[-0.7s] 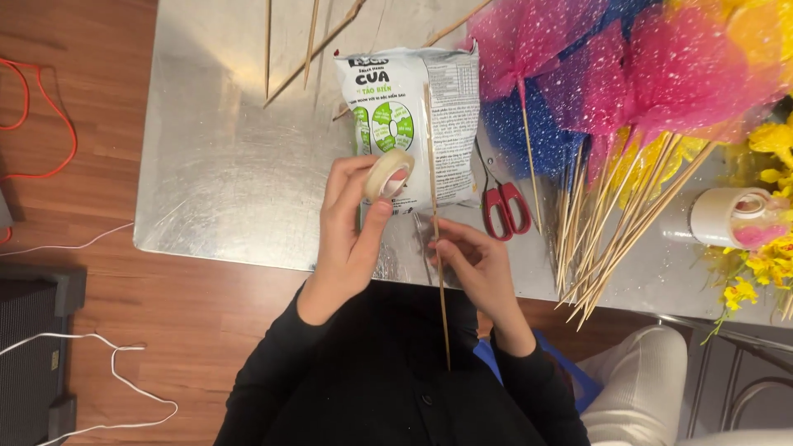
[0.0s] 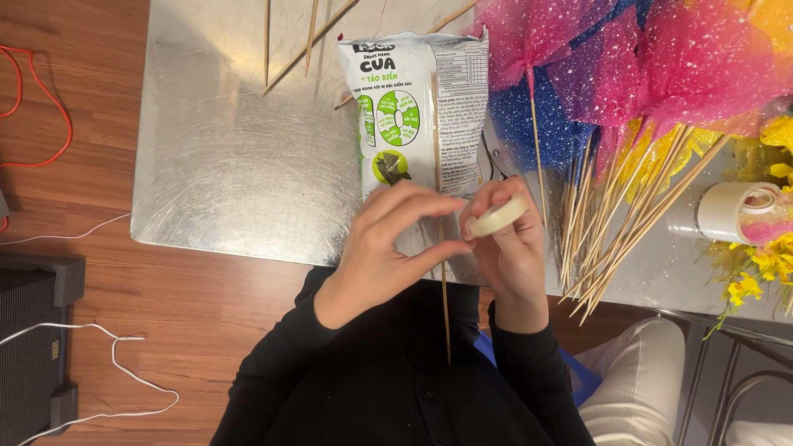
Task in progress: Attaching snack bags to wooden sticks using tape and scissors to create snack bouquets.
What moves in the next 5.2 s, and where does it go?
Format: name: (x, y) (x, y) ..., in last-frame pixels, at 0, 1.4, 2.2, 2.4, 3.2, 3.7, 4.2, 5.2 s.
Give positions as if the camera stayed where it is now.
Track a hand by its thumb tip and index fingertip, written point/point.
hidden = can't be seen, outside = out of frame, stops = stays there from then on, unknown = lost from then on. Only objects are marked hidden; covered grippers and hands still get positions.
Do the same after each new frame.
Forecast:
clear tape roll: (498, 218) (482, 254) (487, 185) (481, 183) (481, 178) (480, 176) (479, 175) (468, 188)
long wooden stick: (441, 219) (441, 219) (441, 219) (441, 219) (441, 219) (430, 194) stops
left hand: (471, 246)/(466, 198) (444, 271)/(440, 277) (407, 186)/(405, 197) (405, 180)/(402, 189) (427, 187)/(401, 181) (434, 192)/(406, 175) (435, 194)/(437, 162) (465, 217)/(472, 190)
right hand: (501, 209)/(497, 203) (487, 235)/(485, 246) (447, 177)/(494, 194) (443, 168)/(486, 190) (443, 165)/(487, 185) (440, 166)/(483, 182) (447, 163)/(496, 171) (476, 182)/(545, 167)

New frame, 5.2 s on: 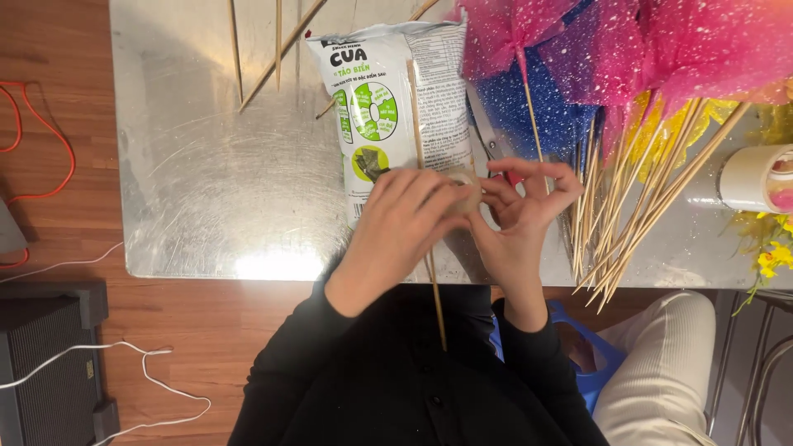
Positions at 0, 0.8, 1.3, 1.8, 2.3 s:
clear tape roll: (462, 191) (440, 160) (458, 169) (447, 171) (361, 162)
white and green snack bag: (396, 114) (394, 100) (396, 101) (390, 98) (390, 98)
red-handled scissors: (498, 171) (519, 219) (486, 235) (486, 216) (492, 180)
left hand: (462, 221)/(466, 193) (441, 175)/(438, 148) (469, 183)/(459, 137) (427, 173)/(427, 129) (419, 181)/(382, 141)
right hand: (470, 183)/(541, 164) (523, 251)/(544, 215) (485, 259)/(507, 233) (489, 234)/(498, 210) (483, 177)/(498, 137)

